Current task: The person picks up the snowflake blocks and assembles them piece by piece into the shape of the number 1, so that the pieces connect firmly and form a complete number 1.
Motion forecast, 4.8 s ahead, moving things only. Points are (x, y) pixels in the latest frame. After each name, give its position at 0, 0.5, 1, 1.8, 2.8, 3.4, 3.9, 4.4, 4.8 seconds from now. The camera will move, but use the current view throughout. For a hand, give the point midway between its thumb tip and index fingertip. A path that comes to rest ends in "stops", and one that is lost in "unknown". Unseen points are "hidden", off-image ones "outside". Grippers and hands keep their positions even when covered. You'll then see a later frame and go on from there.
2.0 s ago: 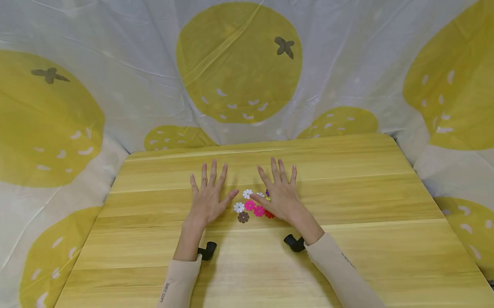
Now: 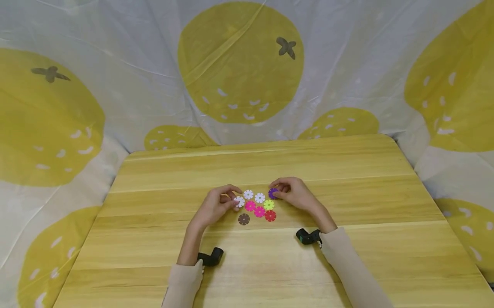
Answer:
white snowflake block: (239, 202) (244, 197) (245, 196) (245, 196) (247, 194) (248, 196) (246, 195) (242, 195) (240, 195)
purple snowflake block: (273, 193) (262, 192) (255, 194) (255, 192) (253, 191) (253, 193) stops
left hand: (235, 199) (238, 195) (240, 195) (242, 197) (238, 193) (241, 195) (239, 194) (243, 195) (243, 194)
right hand: (267, 191) (257, 190) (252, 192) stops

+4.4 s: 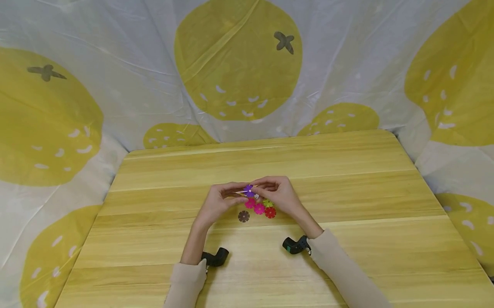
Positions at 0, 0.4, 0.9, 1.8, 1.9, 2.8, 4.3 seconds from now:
red snowflake block: (270, 212) (270, 212) (270, 212) (269, 216) (269, 215) (258, 192) (253, 192)
right hand: (247, 188) (248, 188) (262, 197) (264, 216) (264, 215) (254, 191) (249, 190)

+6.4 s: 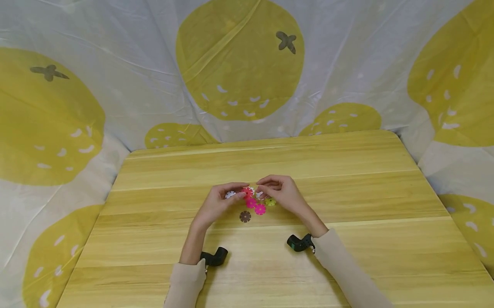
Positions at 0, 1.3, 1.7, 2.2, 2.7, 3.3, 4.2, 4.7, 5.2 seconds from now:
yellow snowflake block: (270, 202) (269, 198) (259, 191) (256, 192) (253, 192) (252, 192) (252, 193) (250, 196) (248, 195)
right hand: (254, 187) (264, 197) (254, 190) (252, 190) (249, 190) (249, 191) stops

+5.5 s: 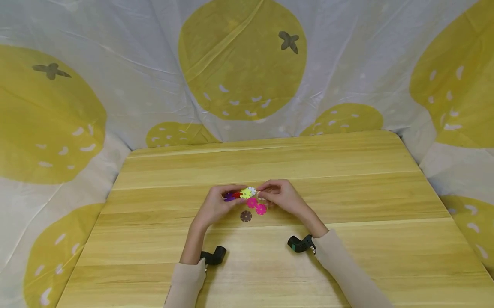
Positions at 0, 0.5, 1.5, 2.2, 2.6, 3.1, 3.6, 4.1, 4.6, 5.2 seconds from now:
pink snowflake block: (261, 209) (261, 208) (254, 195) (254, 196) (256, 197) (253, 196) (252, 194) (251, 194) (246, 192) (246, 193)
right hand: (253, 193) (256, 209) (250, 194) (249, 196) (250, 197) (248, 194) (248, 192) (252, 188) (259, 191) (258, 198)

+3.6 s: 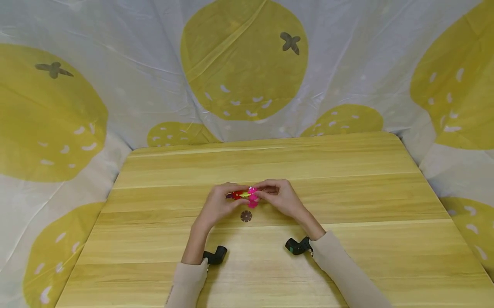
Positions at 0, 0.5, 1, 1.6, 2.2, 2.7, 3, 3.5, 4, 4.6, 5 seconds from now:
right hand: (249, 192) (252, 188) (259, 191) (258, 198) (253, 191) (252, 192) stops

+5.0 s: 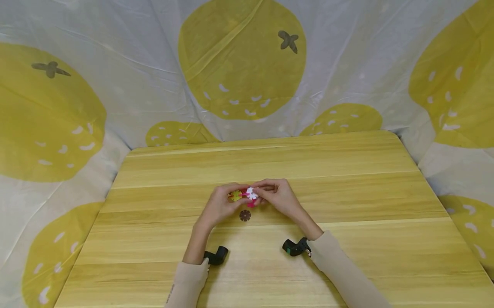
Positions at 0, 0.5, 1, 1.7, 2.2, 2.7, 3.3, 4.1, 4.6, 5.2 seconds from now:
yellow snowflake block: (235, 196) (229, 194) (222, 195) (222, 196) (224, 195) (225, 196) (226, 198) (225, 197) (226, 198) hidden
pink snowflake block: (244, 194) (236, 192) (230, 192) stops
white snowflake block: (252, 193) (245, 191) (239, 191) (240, 193) (242, 194) (243, 195) (244, 197) (244, 196) (242, 195) (239, 194)
pink snowflake block: (252, 204) (252, 204) (252, 204) (253, 204) (252, 193) stops
left hand: (246, 195) (241, 191) (235, 193) (236, 195) (238, 196) (239, 196) (241, 198) (240, 197) stops
right hand: (247, 190) (250, 189) (246, 202) (247, 203) (248, 192) (246, 192) (247, 195) (246, 194) stops

